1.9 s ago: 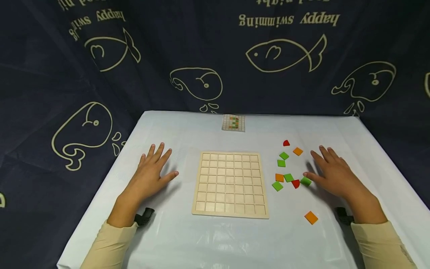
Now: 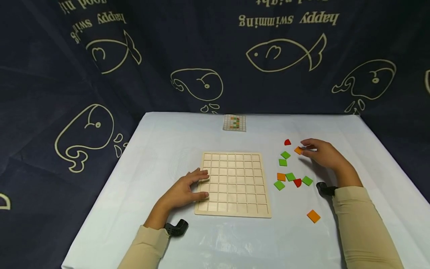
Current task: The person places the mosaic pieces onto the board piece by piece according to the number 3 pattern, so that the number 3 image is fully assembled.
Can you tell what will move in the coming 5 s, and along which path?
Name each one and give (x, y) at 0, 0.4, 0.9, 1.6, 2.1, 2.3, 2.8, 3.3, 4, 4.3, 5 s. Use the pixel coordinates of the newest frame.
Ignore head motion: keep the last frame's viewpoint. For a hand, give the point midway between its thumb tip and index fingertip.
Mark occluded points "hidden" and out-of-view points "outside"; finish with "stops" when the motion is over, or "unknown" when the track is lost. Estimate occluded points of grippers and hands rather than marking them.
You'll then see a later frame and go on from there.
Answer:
orange square tile: (298, 150) (298, 150) (298, 150) (299, 150) (299, 151) (299, 151) (299, 151) (298, 151) (291, 146) (285, 146) (271, 145)
right hand: (302, 148) (302, 148) (300, 149) (300, 150) (301, 151) (300, 152) (300, 152) (299, 152) (292, 147) (286, 145) (273, 145)

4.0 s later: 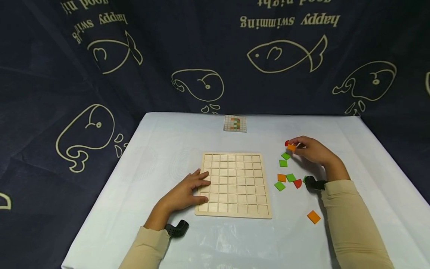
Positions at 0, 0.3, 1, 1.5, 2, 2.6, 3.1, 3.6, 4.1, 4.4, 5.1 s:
orange square tile: (292, 147) (285, 146) (272, 146) (261, 145) (251, 148) (238, 151) (229, 155) (224, 161) (223, 163) stops
right hand: (292, 148) (286, 146) (273, 145) (262, 145) (251, 148) (239, 150) (228, 155) (224, 162) (222, 164) (222, 165) (227, 160)

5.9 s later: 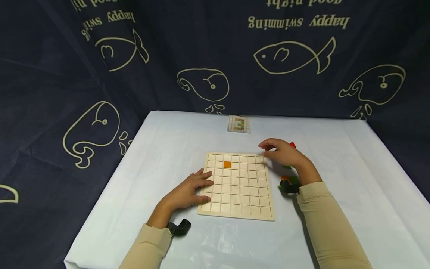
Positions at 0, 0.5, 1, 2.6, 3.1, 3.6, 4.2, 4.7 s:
green square tile: (290, 157) (290, 157) (290, 157) (291, 157) (290, 156) (283, 154) (262, 153) (250, 156)
right hand: (263, 150) (285, 149) (291, 155) (291, 158) (291, 157) (284, 153) (264, 153) (251, 157)

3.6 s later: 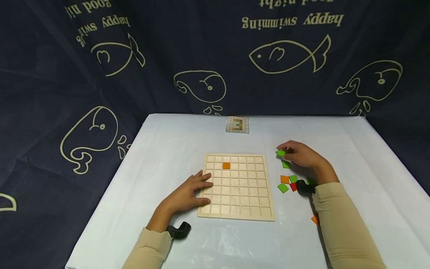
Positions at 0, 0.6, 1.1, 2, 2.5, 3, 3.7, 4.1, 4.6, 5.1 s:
green square tile: (281, 153) (260, 153) (248, 156) (235, 164) stops
right hand: (282, 153) (262, 154) (249, 157) (234, 165) (233, 167) (233, 167) (237, 161) (253, 154) (282, 144) (291, 143)

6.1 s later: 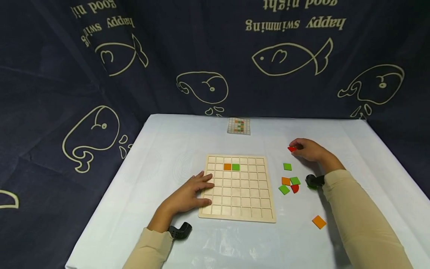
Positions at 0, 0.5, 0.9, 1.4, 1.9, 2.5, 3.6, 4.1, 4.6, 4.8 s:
red quarter-circle tile: (292, 149) (292, 149) (290, 148) (285, 148) (272, 149) (258, 153) (244, 164) (244, 166) stops
right hand: (293, 151) (292, 151) (291, 150) (285, 149) (271, 150) (257, 156) (244, 167) (243, 169) (249, 165) (259, 161)

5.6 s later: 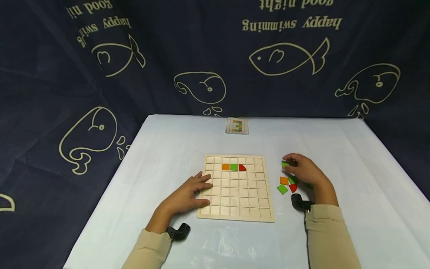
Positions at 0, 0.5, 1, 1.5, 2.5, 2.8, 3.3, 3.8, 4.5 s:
green square tile: (286, 165) (286, 166) (284, 166) (268, 164) (243, 174) stops
right hand: (284, 165) (287, 167) (286, 167) (271, 165) (244, 174) (244, 174) (244, 175) (260, 165) (294, 175)

